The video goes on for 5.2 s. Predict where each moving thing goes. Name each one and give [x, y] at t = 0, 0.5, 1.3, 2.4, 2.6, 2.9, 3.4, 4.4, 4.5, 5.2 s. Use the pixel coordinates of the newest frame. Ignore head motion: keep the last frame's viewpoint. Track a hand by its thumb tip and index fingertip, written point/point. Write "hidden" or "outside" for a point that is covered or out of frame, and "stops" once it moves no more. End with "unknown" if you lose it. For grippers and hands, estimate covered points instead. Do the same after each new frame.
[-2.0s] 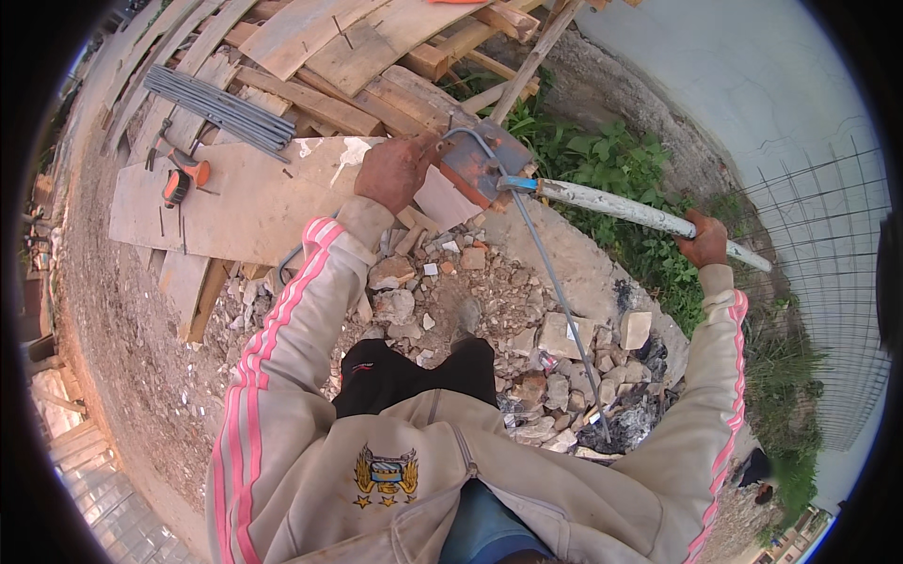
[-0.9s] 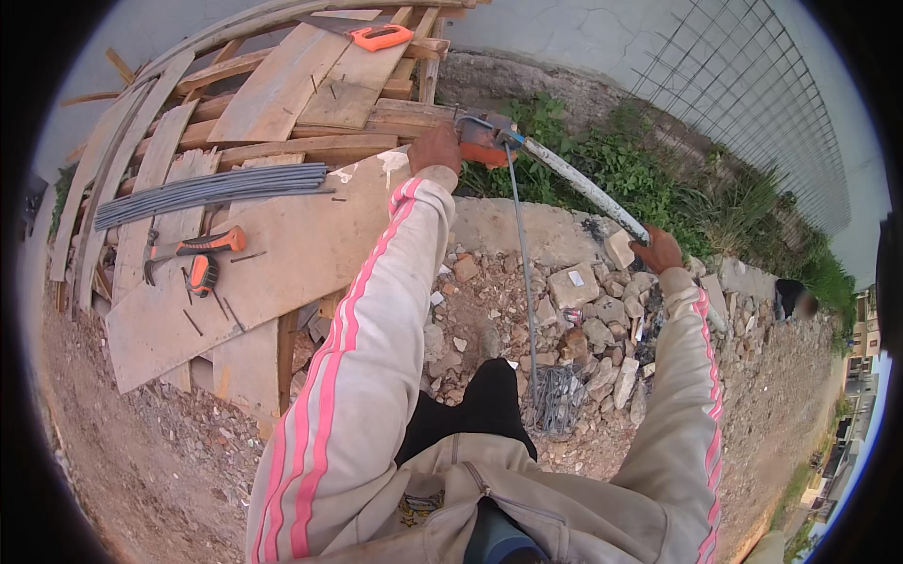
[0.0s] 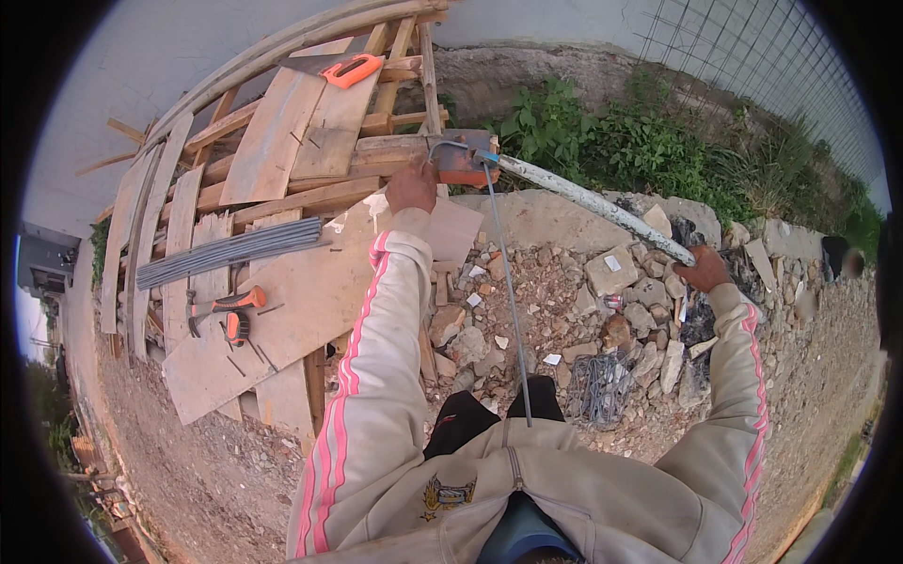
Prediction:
long white rebar bending lever with blue hook head: [621, 217] [630, 267] [621, 298] [602, 266] [608, 272] [613, 266] [637, 272] [635, 295] [634, 295] [620, 310]
grey steel rebar stirrup: [463, 147] [467, 148] [469, 145] [420, 255] [427, 250] [429, 244] [427, 244] [428, 238] stops
left hand: [429, 165]/[424, 159] [436, 161]/[429, 156] [432, 153]/[422, 158] [459, 322]/[452, 301] [404, 325]/[405, 324] [439, 337]/[438, 314] [437, 322]/[437, 305] [432, 319]/[426, 312] [431, 319]/[424, 311] [430, 312]/[424, 309]
right hand: [677, 269]/[684, 259] [658, 318]/[672, 310] [636, 342]/[653, 335] [634, 331]/[648, 313] [624, 326]/[641, 314] [634, 329]/[646, 311] [646, 315]/[671, 305] [629, 325]/[661, 329] [629, 325]/[662, 328] [611, 338]/[645, 340]

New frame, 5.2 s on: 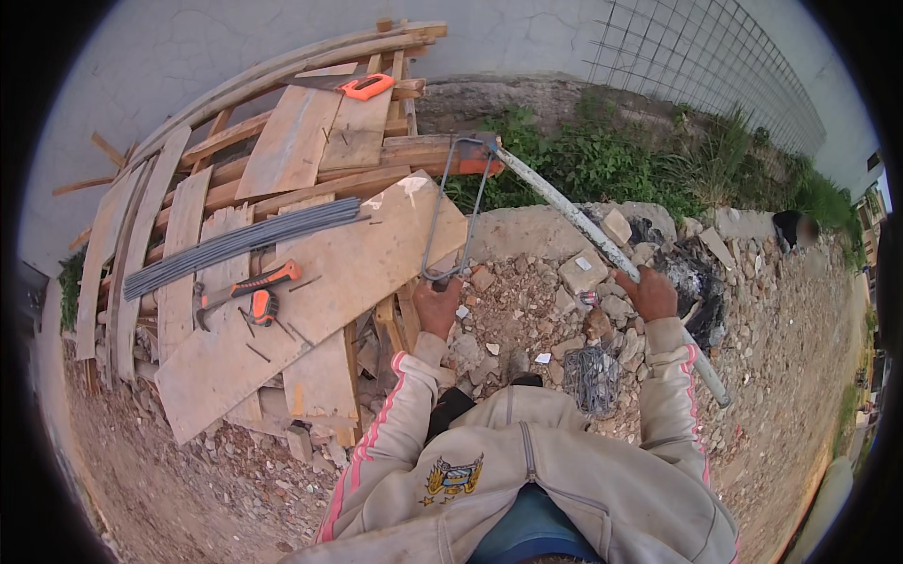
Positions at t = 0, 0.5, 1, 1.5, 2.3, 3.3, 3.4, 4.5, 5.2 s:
long white rebar bending lever with blue hook head: [615, 254] [616, 237] [614, 213] [568, 209] [538, 124] [476, 129] [476, 128] [480, 125] [581, 147]
grey steel rebar stirrup: [457, 211] [454, 214] [480, 207] [501, 205] [439, 143] [410, 162] [410, 163] [414, 166] [419, 171]
left hand: [458, 280]/[451, 280] [448, 274]/[455, 273] [468, 245]/[490, 244] [498, 236]/[522, 245] [475, 173]/[478, 178] [404, 154]/[380, 145] [404, 154]/[379, 146] [403, 146]/[359, 142] [402, 148]/[358, 142]
right hand: [614, 274]/[639, 276] [633, 270]/[645, 260] [576, 274]/[584, 273] [553, 270]/[554, 245] [539, 166]/[545, 171] [494, 155]/[497, 157] [493, 155]/[497, 157] [504, 151]/[508, 149] [601, 144]/[604, 134]

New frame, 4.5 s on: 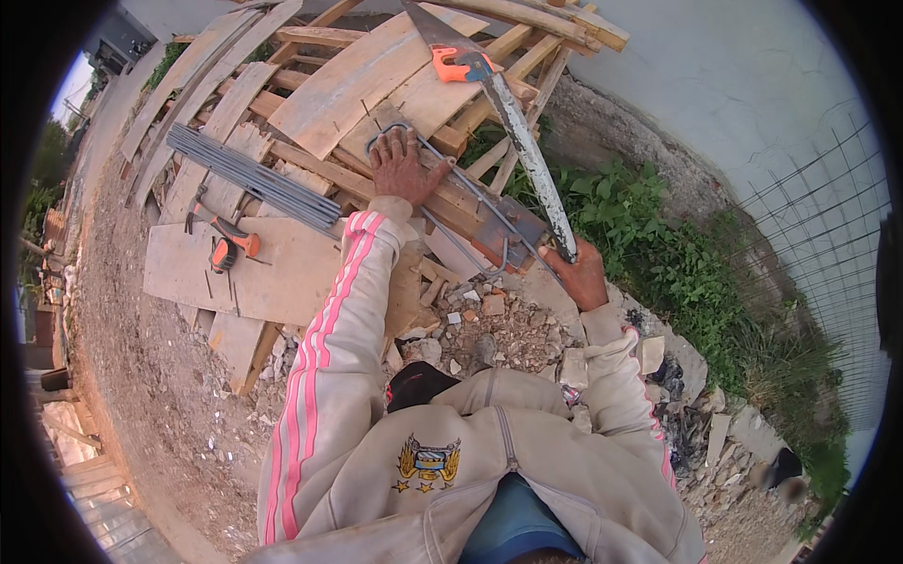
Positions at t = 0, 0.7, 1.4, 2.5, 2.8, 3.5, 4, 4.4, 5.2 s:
long white rebar bending lever with blue hook head: [550, 202] [651, 300] [642, 253] [631, 268] [624, 330] [580, 369] [591, 376] [593, 382] [584, 398]
right hand: [549, 254]/[560, 251] [673, 316]/[686, 309] [675, 248]/[674, 234] [667, 269]/[669, 258] [654, 347]/[663, 343] [585, 407]/[600, 407] [603, 438]/[624, 438] [601, 440]/[624, 441] [579, 455]/[600, 462]

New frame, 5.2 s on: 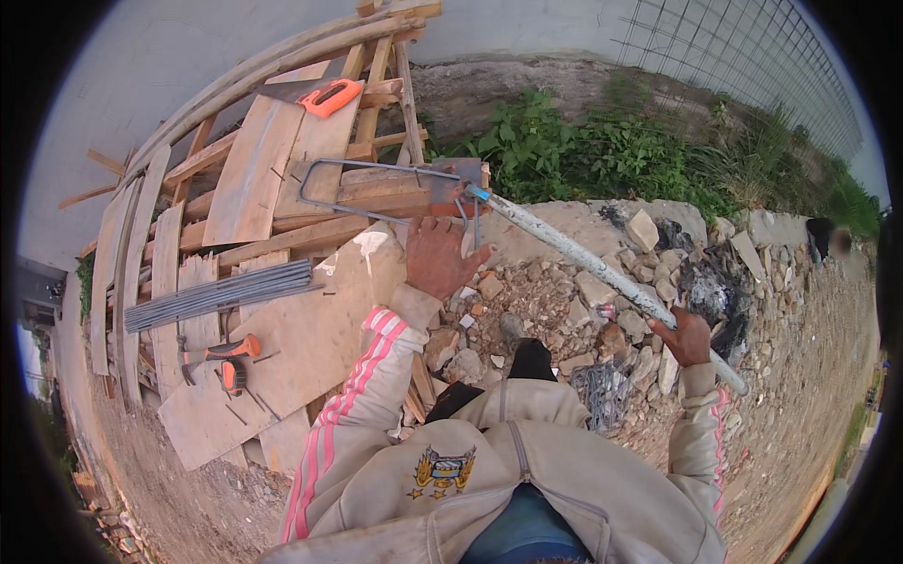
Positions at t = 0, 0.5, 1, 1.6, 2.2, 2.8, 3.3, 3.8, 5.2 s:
long white rebar bending lever with blue hook head: [615, 279] [594, 304] [590, 321] [594, 316] [590, 322] [592, 322] [577, 261] [459, 203] [486, 163]
grey steel rebar stirrup: [388, 192] [387, 194] [386, 194] [384, 193] [385, 196] [383, 192] [389, 198] [372, 206] [431, 254]
left hand: [486, 251]/[457, 234] [467, 247]/[452, 246] [463, 242]/[452, 245] [465, 241]/[455, 237] [467, 243]/[457, 241] [464, 240]/[455, 233] [395, 185]/[387, 171] [365, 175]/[352, 167] [396, 285]/[387, 300]
right hand: [650, 325]/[671, 320] [624, 359]/[645, 363] [611, 380]/[637, 392] [614, 374]/[641, 386] [610, 380]/[636, 393] [607, 380]/[634, 386] [607, 344]/[617, 334] [460, 246]/[466, 255] [480, 189]/[490, 192]

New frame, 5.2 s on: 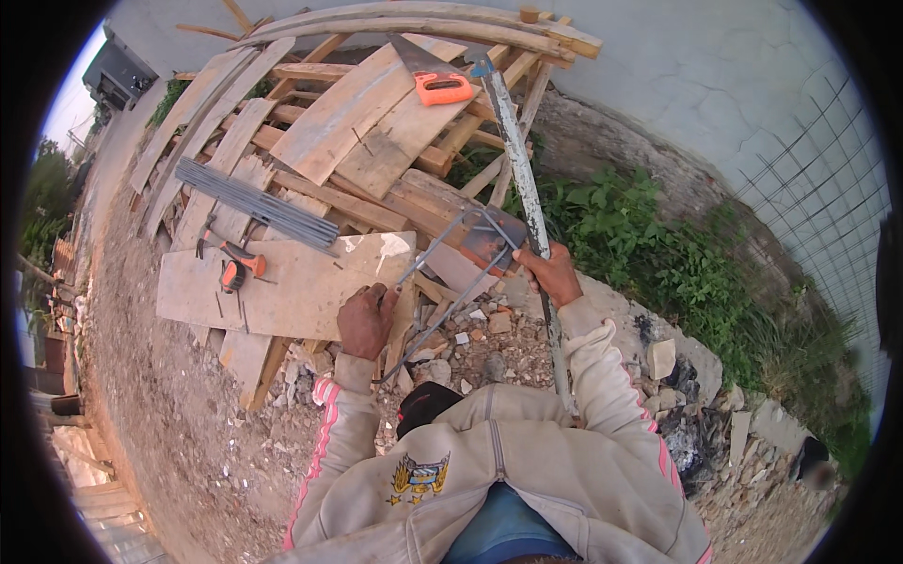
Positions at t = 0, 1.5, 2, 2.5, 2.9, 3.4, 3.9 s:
long white rebar bending lever with blue hook head: [538, 233] [552, 229] [544, 224] [551, 216] [555, 217] [543, 211] [534, 217]
grey steel rebar stirrup: [442, 282] [449, 286] [445, 294] [442, 315] [437, 317] [441, 314] [438, 294]
left hand: [396, 291]/[384, 297] [471, 310]/[438, 245] [474, 319]/[445, 250] [355, 362]/[352, 371] [350, 365]/[365, 388] [354, 370]/[368, 391] [387, 340]/[350, 321]
right hand: [516, 253]/[525, 260] [544, 271]/[555, 275] [531, 267]/[533, 264] [532, 270]/[536, 267] [536, 272]/[539, 267] [531, 266]/[535, 265] [524, 266]/[530, 265]

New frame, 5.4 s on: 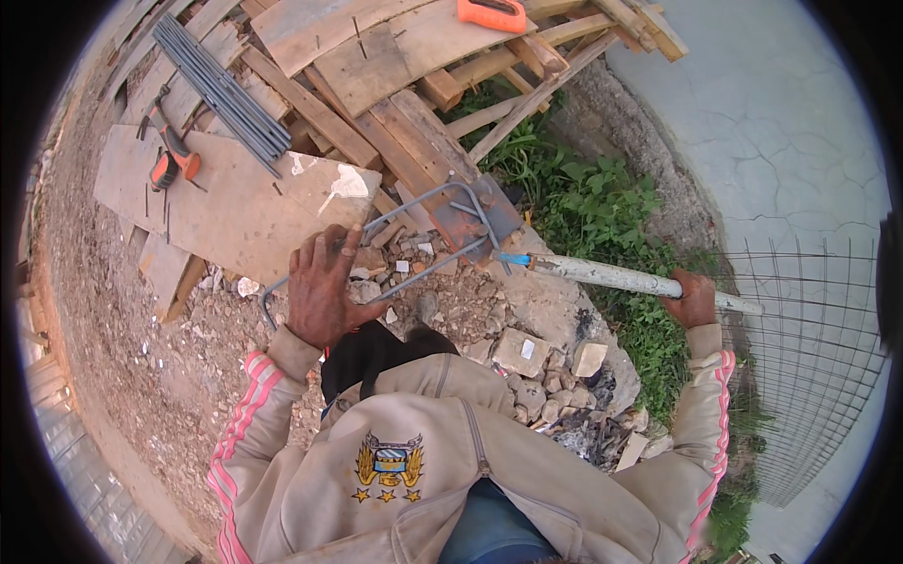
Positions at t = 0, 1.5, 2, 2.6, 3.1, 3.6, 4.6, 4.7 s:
long white rebar bending lever with blue hook head: [631, 281] [550, 349] [544, 374] [507, 377] [489, 390] [477, 402] [464, 406] [476, 406]
left hand: [376, 302]/[358, 226] [380, 295]/[359, 224] [389, 297]/[367, 222] [407, 292]/[387, 215] [394, 286]/[371, 213] [400, 283]/[378, 210] [406, 285]/[384, 213] [409, 286]/[386, 212]
right hand: [662, 293]/[675, 284] [564, 387]/[575, 392] [536, 408]/[547, 413] [483, 409]/[505, 412] [471, 466]/[469, 466] [438, 510]/[440, 512] [410, 513]/[407, 520] [423, 514]/[419, 522]

